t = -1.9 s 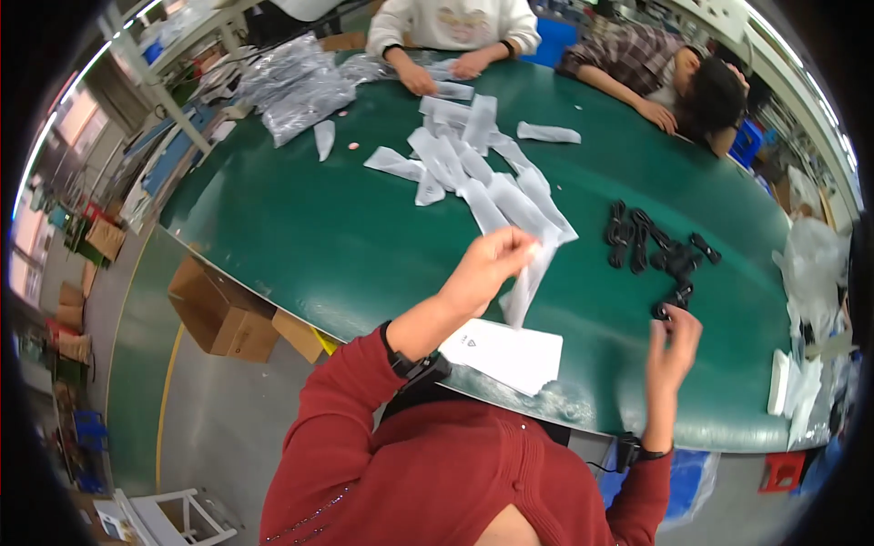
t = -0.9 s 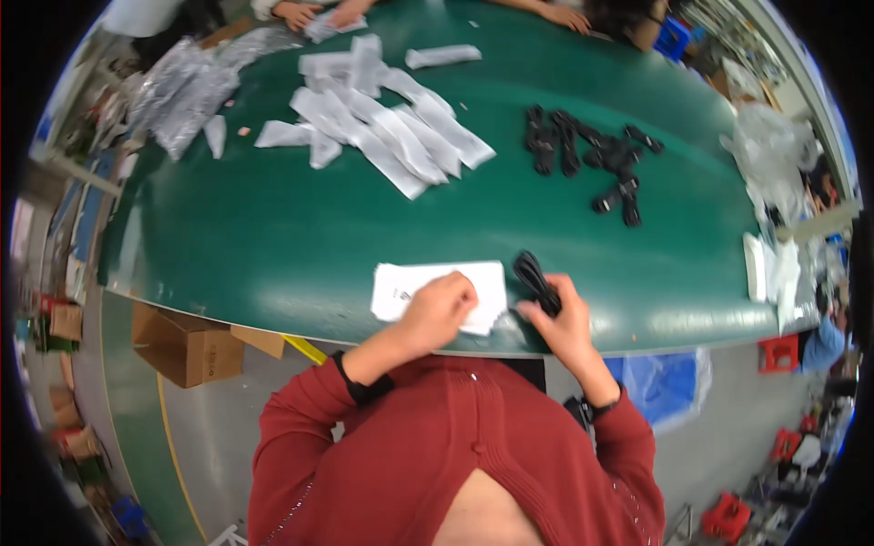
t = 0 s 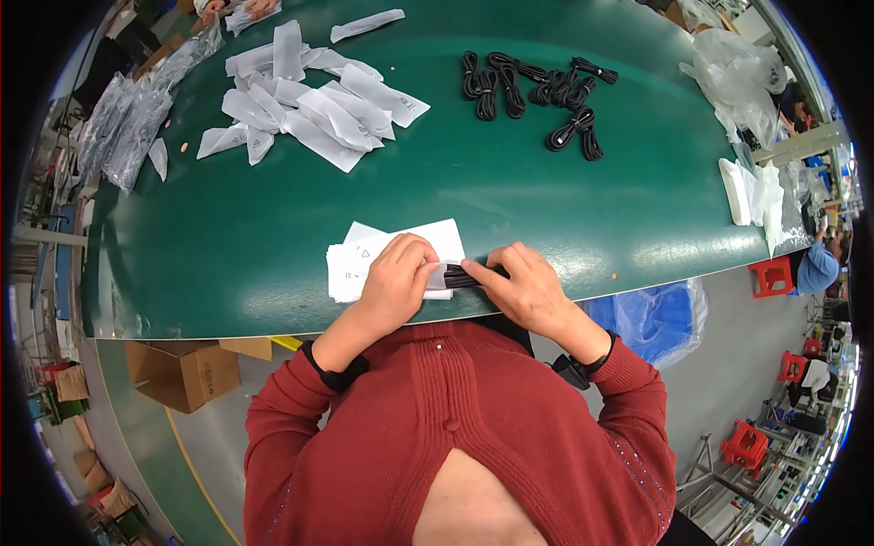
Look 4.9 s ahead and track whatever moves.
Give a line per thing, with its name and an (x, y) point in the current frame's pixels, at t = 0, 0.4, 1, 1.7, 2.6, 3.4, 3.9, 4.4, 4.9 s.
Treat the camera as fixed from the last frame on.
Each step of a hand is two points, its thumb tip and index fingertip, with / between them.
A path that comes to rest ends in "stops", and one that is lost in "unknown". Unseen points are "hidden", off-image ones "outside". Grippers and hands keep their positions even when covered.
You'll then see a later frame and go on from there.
coiled black cable: (471, 276) (465, 248) hidden hidden hidden hidden hidden hidden hidden
coiled black cable: hidden hidden hidden hidden (505, 208) (480, 264) (438, 240) (367, 121) hidden
translucent white bag: (396, 259) (420, 249) (317, 118) (300, 70) hidden hidden hidden hidden hidden
translucent white bag: hidden hidden hidden hidden (396, 256) (402, 268) (420, 265) (362, 154) (445, 205)
pile of bagged cables: (300, 100) (300, 100) (307, 101) (300, 81) stops
left hand: (433, 265)/(429, 261) (438, 237)/(433, 234) (386, 170)/(390, 123) (360, 119)/(367, 84) (416, 272)/(412, 260) (433, 265)/(426, 260) (417, 225)/(411, 218) (346, 112)/(351, 109) (439, 152)/(455, 147)
right hand: (489, 281)/(472, 261) (462, 265)/(457, 234) (561, 119)/(581, 92) (496, 165)/(495, 114) (505, 222)/(502, 195) (499, 276)/(479, 255) (480, 251)/(468, 221) (529, 180)/(527, 153) (449, 195)/(445, 176)

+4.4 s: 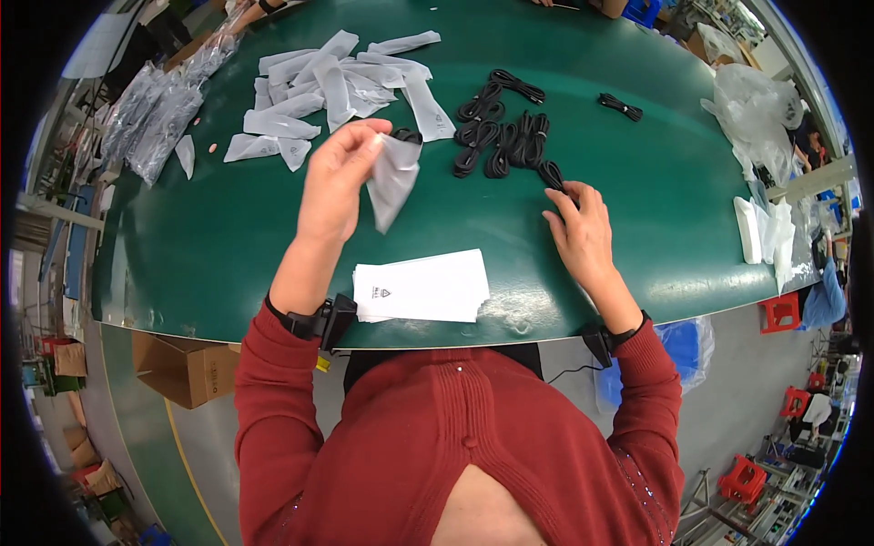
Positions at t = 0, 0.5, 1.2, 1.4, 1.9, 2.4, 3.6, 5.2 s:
coiled black cable: (557, 183) (551, 195) (548, 183) (547, 181) (562, 190) (514, 268) (483, 286) hidden
coiled black cable: (620, 106) (620, 106) (620, 106) (620, 106) (620, 106) (620, 106) (620, 106) (580, 143)
translucent white bag: (392, 177) (469, 235) (484, 209) (375, 114) (352, 125) stops
translucent white bag: hidden hidden hidden hidden (419, 282) (419, 282) (436, 275) (367, 102)
left hand: (381, 136)/(386, 134) (469, 183)/(483, 179) (495, 213)/(496, 207) (390, 131)/(348, 102) (441, 297)/(438, 279) (468, 302)/(467, 291) (445, 263)/(443, 258) (456, 299)/(459, 281)
right hand: (551, 213)/(550, 187) (476, 226)/(474, 208) (514, 192)/(515, 182) (555, 188)/(556, 171) (568, 213)/(573, 190) (532, 282)/(529, 261) (480, 295)/(475, 273) (569, 151)/(576, 133)

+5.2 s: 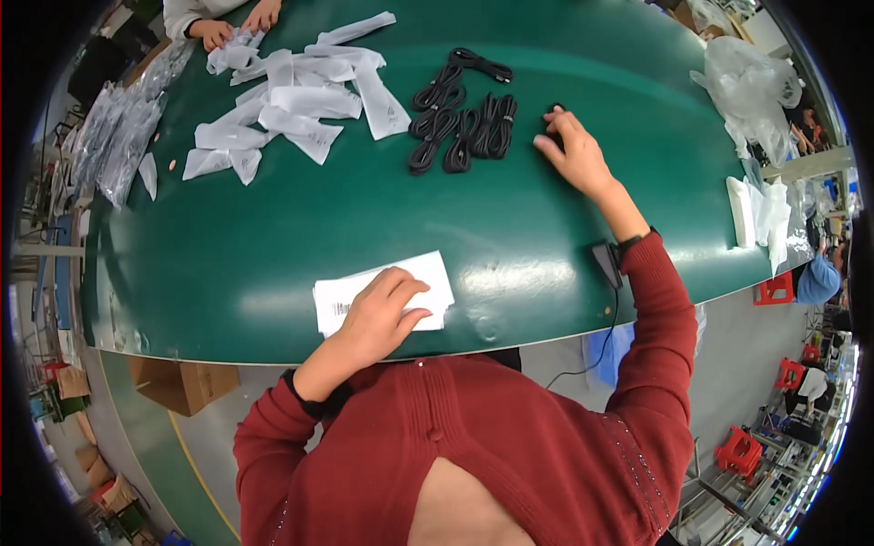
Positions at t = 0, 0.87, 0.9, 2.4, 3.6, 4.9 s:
coiled black cable: (556, 126) (479, 297) (479, 299) hidden hidden hidden
coiled black cable: (462, 142) (462, 142) (462, 142) (475, 239) (449, 302) (444, 297)
translucent white bag: (385, 292) (384, 299) (384, 299) (285, 210) stops
left hand: (422, 308)/(424, 290) (424, 294)/(417, 288) (421, 291)/(414, 287) (433, 304)/(428, 297) (402, 290)/(397, 287) (388, 296)/(382, 295)
right hand: (542, 135)/(550, 115) (517, 302)/(508, 285) (516, 306)/(505, 290) (501, 254)/(500, 236) (481, 316)/(467, 312) (466, 281)/(464, 286)

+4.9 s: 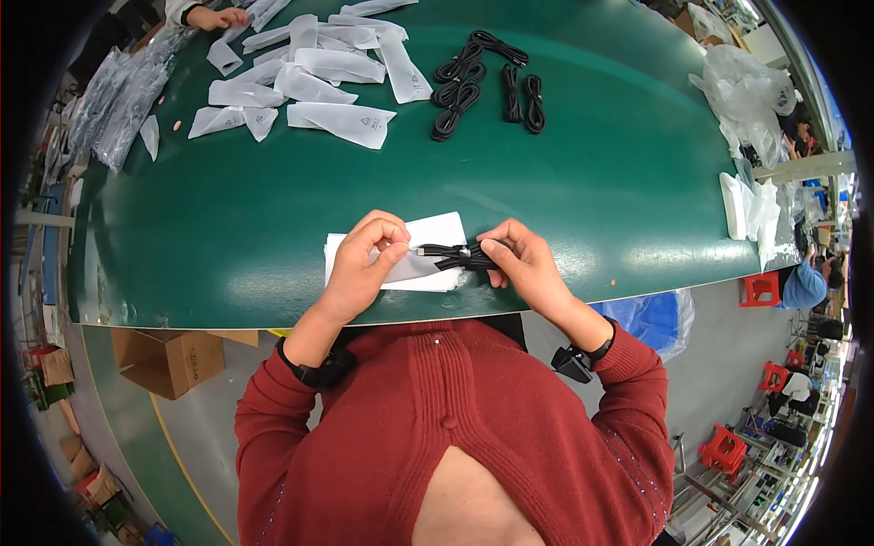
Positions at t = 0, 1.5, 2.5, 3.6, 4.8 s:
coiled black cable: (462, 255) (422, 201) hidden hidden hidden
coiled black cable: (512, 93) (512, 93) (483, 235) hidden hidden
coiled black cable: (534, 104) (534, 104) (534, 104) (534, 104) (490, 275)
translucent white bag: (403, 265) (415, 202) (343, 98) stops
translucent white bag: hidden hidden (398, 255) (380, 160) (338, 163)
left hand: (406, 251)/(399, 250) (412, 167)/(426, 170) (429, 253)/(423, 249) (345, 139)/(347, 136) (441, 262)/(439, 259)
right hand: (484, 241)/(481, 247) (437, 227)/(430, 200) (518, 257)/(513, 240) (500, 137)/(513, 115) (492, 280)/(491, 256)

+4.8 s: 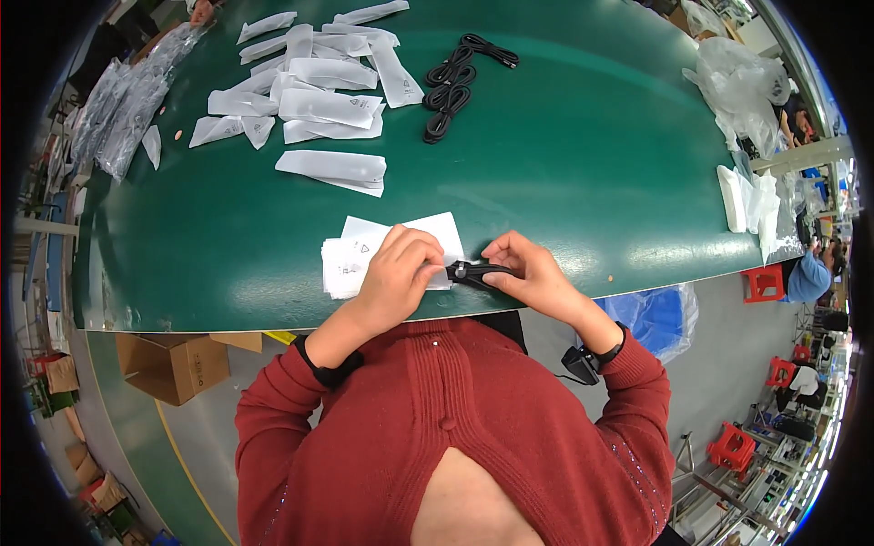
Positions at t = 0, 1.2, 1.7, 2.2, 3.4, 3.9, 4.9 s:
coiled black cable: (440, 123) (469, 200) (468, 267) (470, 244) hidden hidden hidden
coiled black cable: (438, 97) (438, 97) (438, 97) (438, 97) (468, 206) (478, 245) hidden
translucent white bag: (393, 253) (339, 125) (339, 125) (339, 125) hidden hidden hidden
translucent white bag: hidden (390, 257) (391, 258) (415, 256) (346, 110) stops
translucent white bag: hidden hidden hidden hidden (390, 257) (391, 257) (408, 233)
left hand: (435, 264)/(433, 260) (439, 267)/(431, 261) (431, 259)/(427, 254) (433, 246)/(425, 239) (435, 268)/(427, 259) (429, 264)/(427, 261) (413, 210)/(404, 204)
right hand: (488, 280)/(486, 256) (490, 217)/(483, 198) (490, 272)/(477, 254) (467, 250)/(466, 233) (495, 220)/(486, 204) (491, 260)/(483, 234) (452, 237)/(432, 214)

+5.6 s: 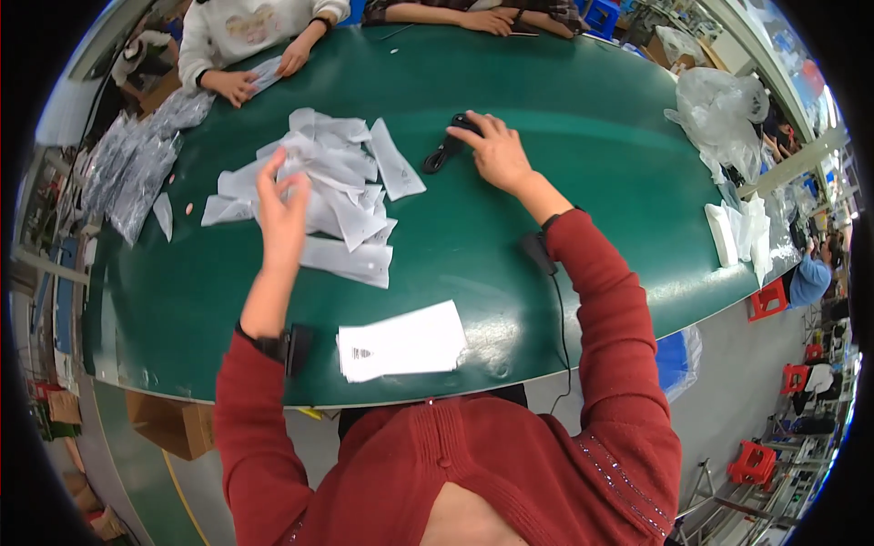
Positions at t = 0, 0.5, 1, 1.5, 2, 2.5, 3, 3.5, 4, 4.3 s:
coiled black cable: (444, 152) (441, 184) (473, 266) (473, 342) (467, 335) hidden hidden hidden hidden hidden
coiled black cable: (467, 124) (468, 157) (502, 194) (502, 194) (502, 194) (494, 186) (488, 270) (476, 336) (468, 335) (424, 256)
translucent white bag: hidden hidden (397, 335) (398, 340) (397, 322) (327, 202) (281, 192) stops
translucent white bag: hidden hidden hidden hidden hidden (399, 340) (399, 340) (398, 339) (407, 333) (416, 273)
pile of bagged cables: (314, 184) (293, 171) stops
left hand: (307, 182)/(294, 163) (331, 224)/(351, 186) (432, 345)/(433, 330) (427, 339)/(423, 334) (431, 327)/(427, 325) (297, 179)/(306, 182) (425, 336)/(423, 321) (431, 338)/(425, 333) (437, 327)/(434, 324) (397, 247)/(398, 249)
right hand: (475, 148)/(456, 129) (449, 189)/(448, 177) (489, 275)/(482, 260) (498, 342)/(483, 325) (463, 339)/(456, 314) (514, 191)/(507, 167) (494, 281)/(492, 261) (496, 342)/(486, 323) (473, 340)/(460, 322) (489, 298)/(482, 282)

